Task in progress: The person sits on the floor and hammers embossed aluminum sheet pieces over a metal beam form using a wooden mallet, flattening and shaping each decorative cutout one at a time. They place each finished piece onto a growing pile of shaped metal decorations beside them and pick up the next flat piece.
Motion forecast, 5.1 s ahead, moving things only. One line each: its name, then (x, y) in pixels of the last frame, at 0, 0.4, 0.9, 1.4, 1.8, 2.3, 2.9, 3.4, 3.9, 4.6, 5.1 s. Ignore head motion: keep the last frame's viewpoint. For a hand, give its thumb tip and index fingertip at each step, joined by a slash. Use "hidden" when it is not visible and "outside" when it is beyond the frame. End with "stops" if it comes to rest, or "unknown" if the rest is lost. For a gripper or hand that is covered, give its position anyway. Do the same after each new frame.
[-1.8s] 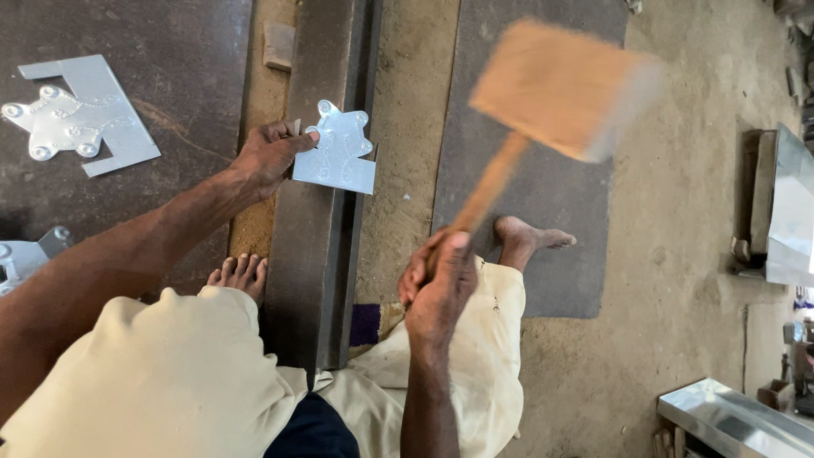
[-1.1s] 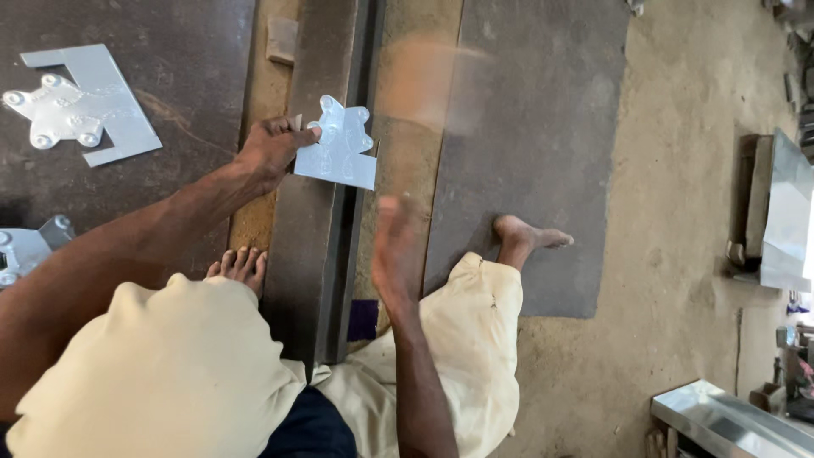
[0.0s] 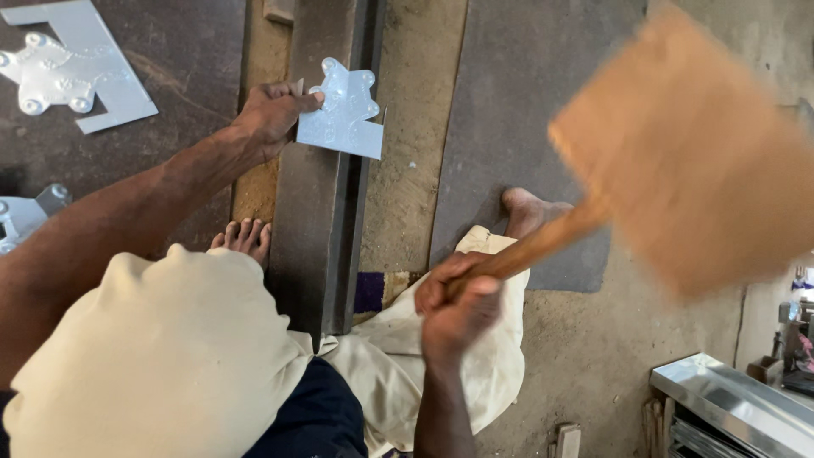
wooden mallet: (668, 172) (483, 116) (507, 104) (551, 110) (555, 102) (650, 132) (404, 169) (402, 187) (406, 185) (410, 190) (416, 185)
embossed aluminum cutout: (342, 112) (342, 110) (341, 110) (341, 112) (340, 109) (341, 109) (286, 105) outside outside hidden hidden
embossed aluminum cutout: (76, 71) (76, 71) (76, 71) (76, 71) (76, 71) (76, 71) (76, 71) (76, 71) (76, 71) (219, 73) (293, 112)
left hand: (325, 94)/(321, 102) (325, 92)/(320, 98) (324, 90)/(317, 98) (329, 94)/(318, 99) (324, 90)/(319, 97) (323, 95)/(318, 102) (246, 64)/(265, 80) outside (30, 84)/outside (259, 253)/(269, 219) (303, 97)/(274, 71)
right hand: (472, 280)/(445, 276) (437, 250)/(414, 263) (436, 238)/(413, 253) (444, 238)/(426, 247) (447, 228)/(424, 241) (458, 206)/(432, 218) (389, 221)/(385, 250) (371, 236)/(366, 257) (366, 242)/(357, 257) (367, 246)/(363, 257) (405, 233)/(392, 244)

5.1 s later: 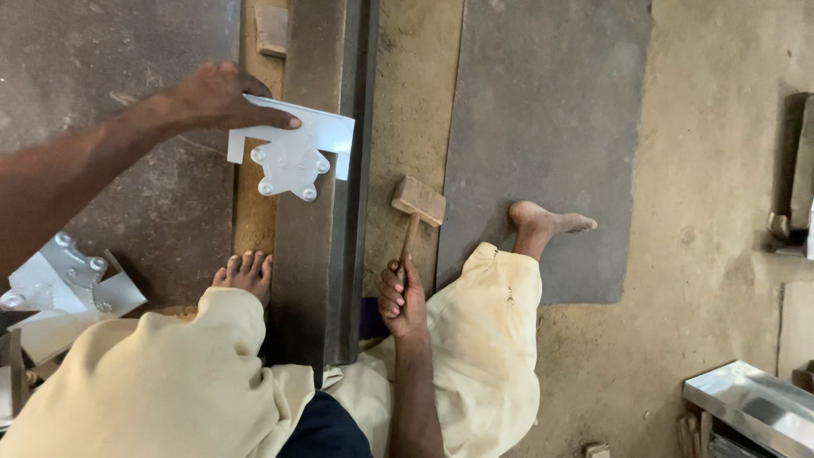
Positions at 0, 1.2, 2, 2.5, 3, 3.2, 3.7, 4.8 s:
wooden mallet: (417, 209) (534, 156) (404, 146) (426, 129) (432, 175) (446, 198) (424, 167) (497, 163)
embossed aluminum cutout: (291, 146) (289, 165) (292, 167) (290, 162) (289, 163) (325, 108) (298, 104) (296, 109)
left hand: (298, 135)/(270, 110) (315, 150)/(320, 126) (315, 150)/(314, 123) (316, 146)/(307, 120) (311, 144)/(301, 126) (303, 108)/(310, 105) (300, 122)/(305, 111) (299, 125)/(305, 121)
right hand: (409, 258)/(396, 269) (469, 277)/(433, 283) (394, 227)/(377, 259) (411, 228)/(390, 261) (406, 267)/(400, 299) (406, 279)/(399, 302) (402, 259)/(387, 281) (441, 235)/(407, 251)

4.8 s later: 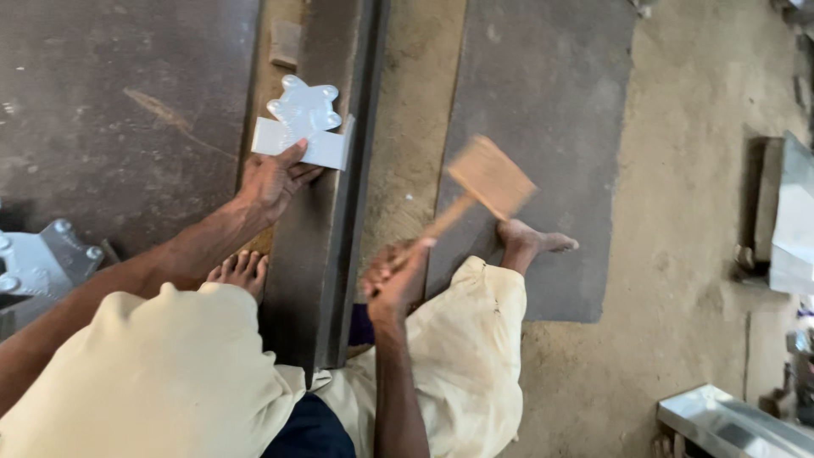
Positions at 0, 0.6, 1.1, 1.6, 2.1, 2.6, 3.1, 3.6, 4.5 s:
wooden mallet: (485, 186) (372, 143) (428, 173) (378, 163) (399, 176) (410, 184) (427, 153) (426, 111) (416, 153)
embossed aluminum cutout: (303, 125) (300, 118) (300, 128) (298, 126) (318, 131) (337, 146) (338, 148) (341, 148) (343, 140)
left hand: (305, 139)/(310, 136) (300, 138)/(300, 136) (298, 142)/(295, 145) (291, 144)/(298, 147) (300, 112)/(304, 115) (320, 131)/(316, 137) (322, 133)/(320, 140) (325, 132)/(321, 141) (333, 121)/(323, 127)
right hand: (431, 249)/(398, 262) (392, 231)/(381, 249) (400, 239)/(374, 257) (370, 241)/(353, 273) (381, 259)/(365, 285) (390, 263)/(376, 285) (400, 241)/(381, 260) (386, 208)/(379, 214) (394, 243)/(380, 270)

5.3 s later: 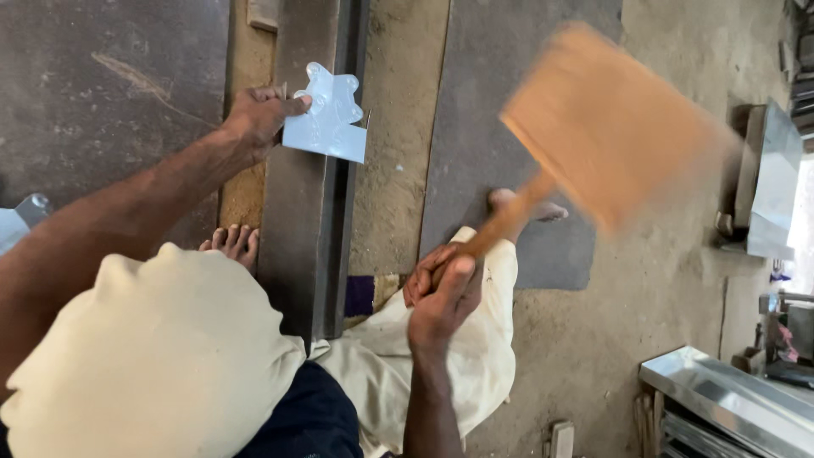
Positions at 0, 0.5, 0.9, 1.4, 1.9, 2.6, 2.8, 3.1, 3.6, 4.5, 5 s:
wooden mallet: (600, 140) (556, 170) (547, 148) (413, 197) (413, 211) (413, 211) (413, 211) (405, 212) (544, 168) (416, 123) (441, 128)
embossed aluminum cutout: (327, 116) (327, 116) (326, 133) (325, 133) (326, 152) (318, 153) (313, 150) (308, 129) (319, 135) (319, 139) (313, 134)
left hand: (313, 99)/(309, 104) (314, 101)/(306, 109) (315, 116)/(305, 124) (311, 61)/(280, 59) (326, 83)/(294, 79) (334, 123)/(286, 87) (331, 132)/(282, 87) (321, 75)/(267, 15) (314, 59)/(281, 53) (314, 72)/(283, 64) (310, 63)/(273, 32)
right hand: (453, 266)/(425, 275) (424, 239)/(404, 254) (428, 235)/(410, 247) (400, 251)/(389, 279) (364, 108)/(382, 105) (378, 154)/(388, 144) (379, 238)/(400, 244) (365, 260)/(382, 264) (454, 257)/(427, 264) (395, 217)/(373, 240) (388, 222)/(378, 243)

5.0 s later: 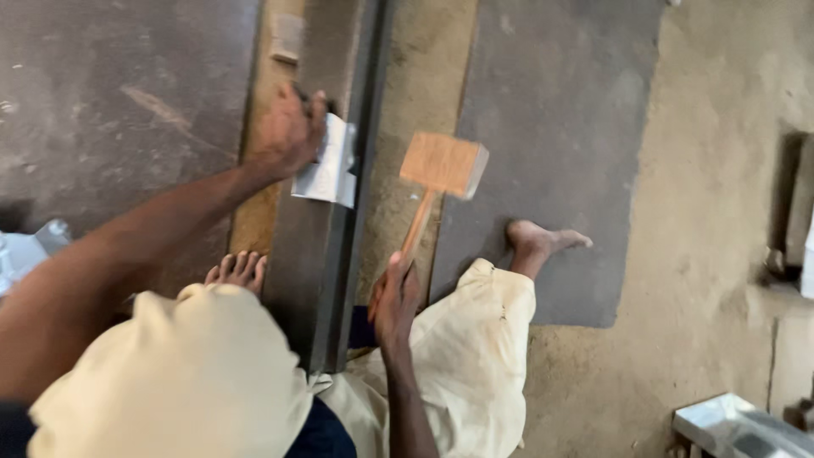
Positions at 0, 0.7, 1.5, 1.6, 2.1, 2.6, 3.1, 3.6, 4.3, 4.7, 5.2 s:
wooden mallet: (440, 174) (422, 226) (609, 221) (655, 267) (410, 220) (404, 227) (386, 263) (374, 268) (386, 264) stops
embossed aluminum cutout: hidden hidden hidden hidden hidden outside outside outside (334, 167) (334, 166) (337, 186)
embossed aluminum cutout: (328, 162) (334, 155) (332, 154) (334, 155) (332, 134) (111, 36) (83, 35) stops
left hand: (328, 95)/(294, 66) (359, 172)/(334, 156) (331, 149)/(320, 166) (333, 146)/(323, 164) (326, 140)/(332, 124) (95, 12)/outside outside (9, 330)/outside (341, 158)/(303, 124) (348, 155)/(307, 124) (331, 116)/(308, 119)
right hand: (395, 254)/(385, 274) (387, 299)/(379, 320) (498, 300)/(454, 306) (505, 295)/(455, 293) (387, 280)/(382, 304) (365, 285)/(361, 308) (383, 346)/(388, 333) (367, 289)/(371, 292) (385, 285)/(387, 291) (391, 247)/(392, 252) (367, 144)/(388, 141)

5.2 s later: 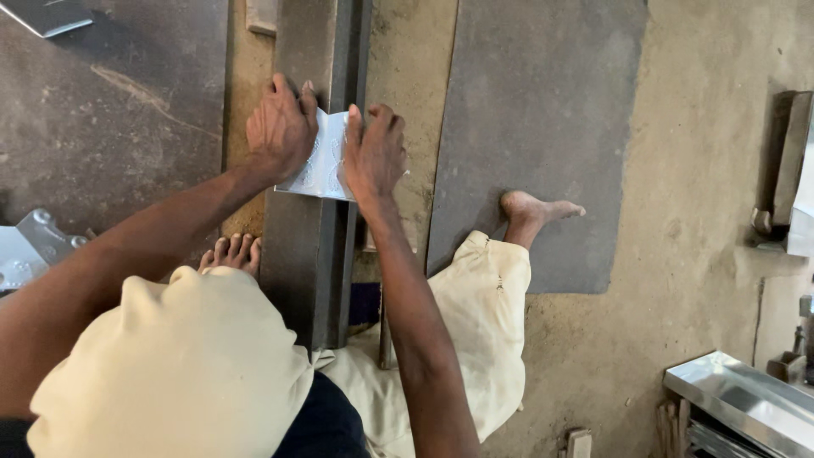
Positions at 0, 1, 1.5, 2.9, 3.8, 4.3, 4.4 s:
wooden mallet: (375, 238) (375, 238) (375, 238) (375, 238) (388, 192) (377, 157) (450, 151)
embossed aluminum cutout: (323, 158) (315, 167) (314, 166) (318, 159) (316, 157) (321, 140) (318, 138)
left hand: (313, 85)/(288, 90) (311, 96)/(290, 103) (311, 103)/(285, 94) (341, 133)/(285, 89) (311, 88)/(276, 87) (313, 86)/(312, 46) (303, 74)/(250, 50)
right hand: (353, 114)/(375, 110) (352, 114)/(357, 106) (350, 121)/(342, 103) (374, 145)/(394, 135) (381, 266)/(361, 292) (385, 243)/(373, 271) (410, 253)/(382, 272)

